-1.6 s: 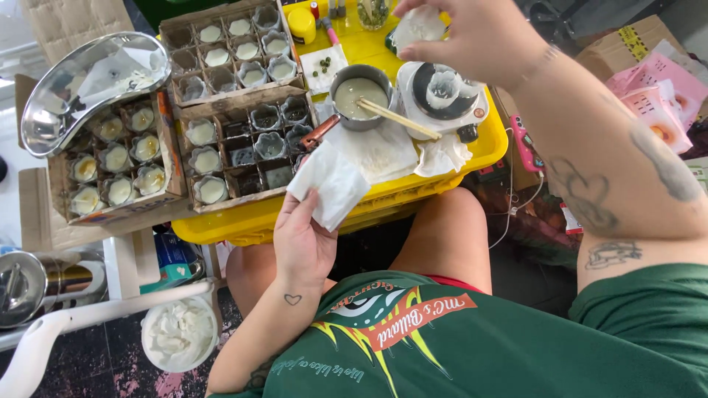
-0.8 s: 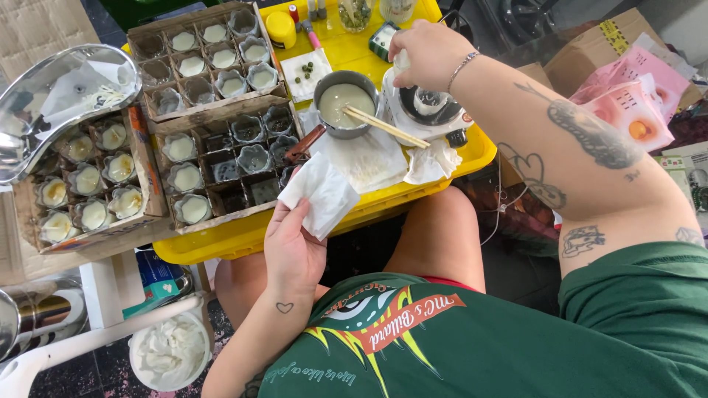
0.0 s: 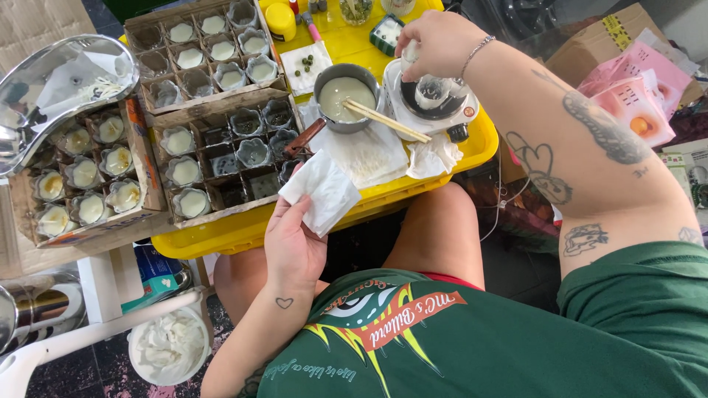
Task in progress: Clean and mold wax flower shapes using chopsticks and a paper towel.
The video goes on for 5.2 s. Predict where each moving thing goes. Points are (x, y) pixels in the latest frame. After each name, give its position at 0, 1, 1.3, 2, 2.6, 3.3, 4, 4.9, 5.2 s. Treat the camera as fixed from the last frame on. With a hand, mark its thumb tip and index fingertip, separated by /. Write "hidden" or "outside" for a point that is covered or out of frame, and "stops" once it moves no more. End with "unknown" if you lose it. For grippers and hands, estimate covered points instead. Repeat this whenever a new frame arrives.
white folded paper towel: (321, 191) (324, 194) (325, 192) (358, 225) (335, 213) (339, 220) (338, 218) (339, 225) (346, 230)
flower-shaped glass cup: hidden hidden hidden (436, 50) (436, 50) (421, 43) (428, 33) (351, 211) (346, 221)
left hand: (306, 197)/(302, 166) (307, 198)/(304, 166) (309, 197)/(306, 167) (341, 216)/(343, 196) (314, 214)/(311, 190) (320, 220)/(321, 197) (321, 216)/(323, 196) (318, 204)/(338, 183) (332, 222)/(343, 197)
right hand: (407, 81)/(402, 54) (407, 86)/(401, 58) (391, 60)/(399, 24) (377, 217)/(369, 186) (430, 161)/(421, 133) (422, 64)/(423, 28) (427, 52)/(432, 17) (355, 232)/(329, 195) (357, 240)/(324, 185)

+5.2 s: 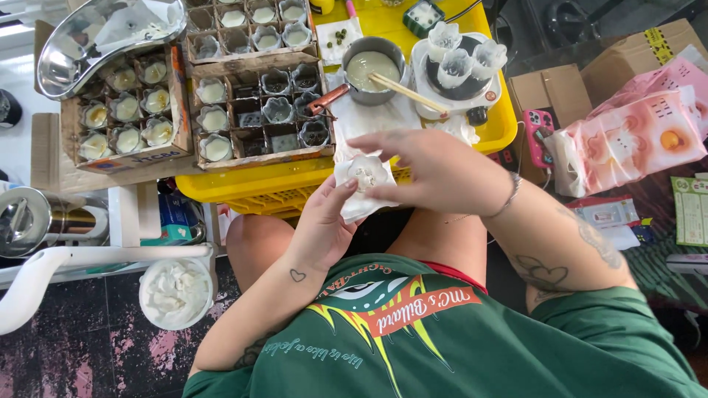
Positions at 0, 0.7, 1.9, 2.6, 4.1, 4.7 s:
white folded paper towel: (363, 193) (371, 206) (356, 201) (348, 196) (371, 153) (357, 187)
flower-shaped glass cup: (366, 176) (364, 188) (367, 208) (356, 200) (367, 144) (358, 184)
pair of wooden chopsticks: (408, 94) (408, 94) (416, 88) (421, 86) (472, 115) (453, 187)
left hand: (351, 182)/(364, 164) (349, 192)/(366, 167) (355, 225)/(350, 174) (355, 227)/(336, 168) (366, 147)/(367, 125) (358, 196)/(354, 159)
right hand: (374, 195)/(351, 142) (386, 182)/(387, 156) (425, 81)/(413, 79) (426, 75)/(422, 89) (510, 83)/(488, 107) (478, 171)/(462, 188)

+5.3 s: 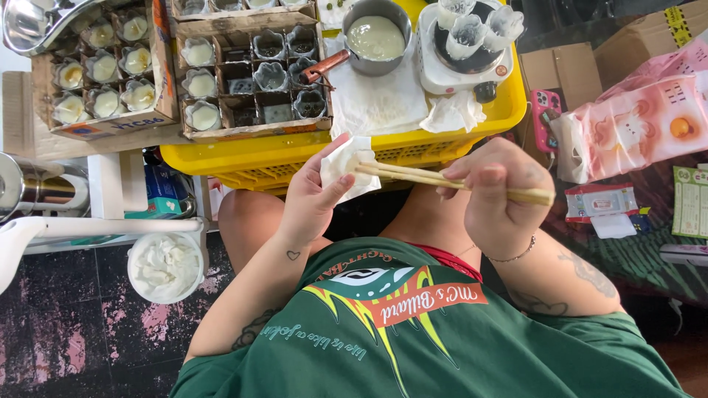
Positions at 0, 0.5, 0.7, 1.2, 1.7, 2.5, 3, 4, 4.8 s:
white folded paper towel: (351, 167) (344, 168) (343, 170) (343, 172) (342, 175) (334, 172) (328, 165) (318, 163) (324, 170)
flower-shaped glass cup: (352, 165) (345, 166) (345, 167) (344, 168) (345, 172) (343, 173) (340, 171) (333, 170) (329, 168)
pair of wooden chopsticks: (454, 182) (452, 183) (448, 181) (444, 180) (439, 194) (425, 223) (424, 227) (437, 232) (446, 197)
left hand: (350, 178)/(345, 139) (346, 175)/(339, 138) (345, 178)/(337, 140) (346, 179)/(339, 143) (344, 186)/(339, 145) (334, 189)/(333, 142) (330, 190)/(325, 138) (322, 191)/(310, 134) (325, 182)/(320, 137)
right hand: (493, 171)/(467, 179) (506, 165)/(476, 177) (493, 165)/(470, 170) (483, 159)/(463, 175) (478, 193)/(463, 191) (447, 258)/(445, 235) (442, 269)/(441, 239) (492, 294)/(461, 248) (504, 201)/(474, 197)

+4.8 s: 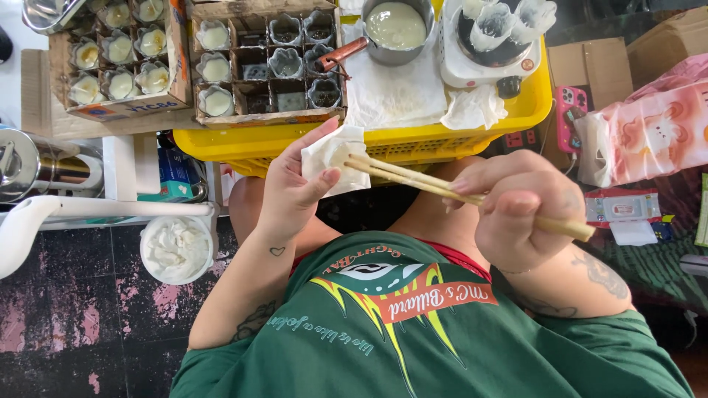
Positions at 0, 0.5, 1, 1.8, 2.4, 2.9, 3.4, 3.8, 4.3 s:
white folded paper towel: (335, 160) (340, 164) (341, 167) (343, 183) (350, 187) (341, 168) (330, 154) (328, 154) (352, 190)
flower-shaped glass cup: (341, 158) (346, 159) (348, 163) (349, 176) (360, 180) (350, 163) (342, 154) (342, 155) (357, 177)
pair of wooden chopsticks: (462, 195) (462, 191) (454, 206) (473, 198) (458, 167) (460, 183) (473, 186) (454, 194) (451, 151)
left hand: (336, 172)/(332, 126) (339, 171)/(339, 129) (338, 176)/(342, 134) (332, 177)/(351, 149) (348, 184)/(360, 155) (345, 179)/(339, 137) (336, 176)/(315, 125) (339, 179)/(311, 128) (344, 174)/(361, 151)
right hand: (526, 202)/(492, 195) (507, 186)/(481, 186) (476, 205)/(468, 206) (508, 193)/(487, 200) (463, 134)/(449, 163) (491, 169)/(459, 181) (545, 188)/(509, 181) (516, 200)/(485, 195) (455, 120)/(452, 144)

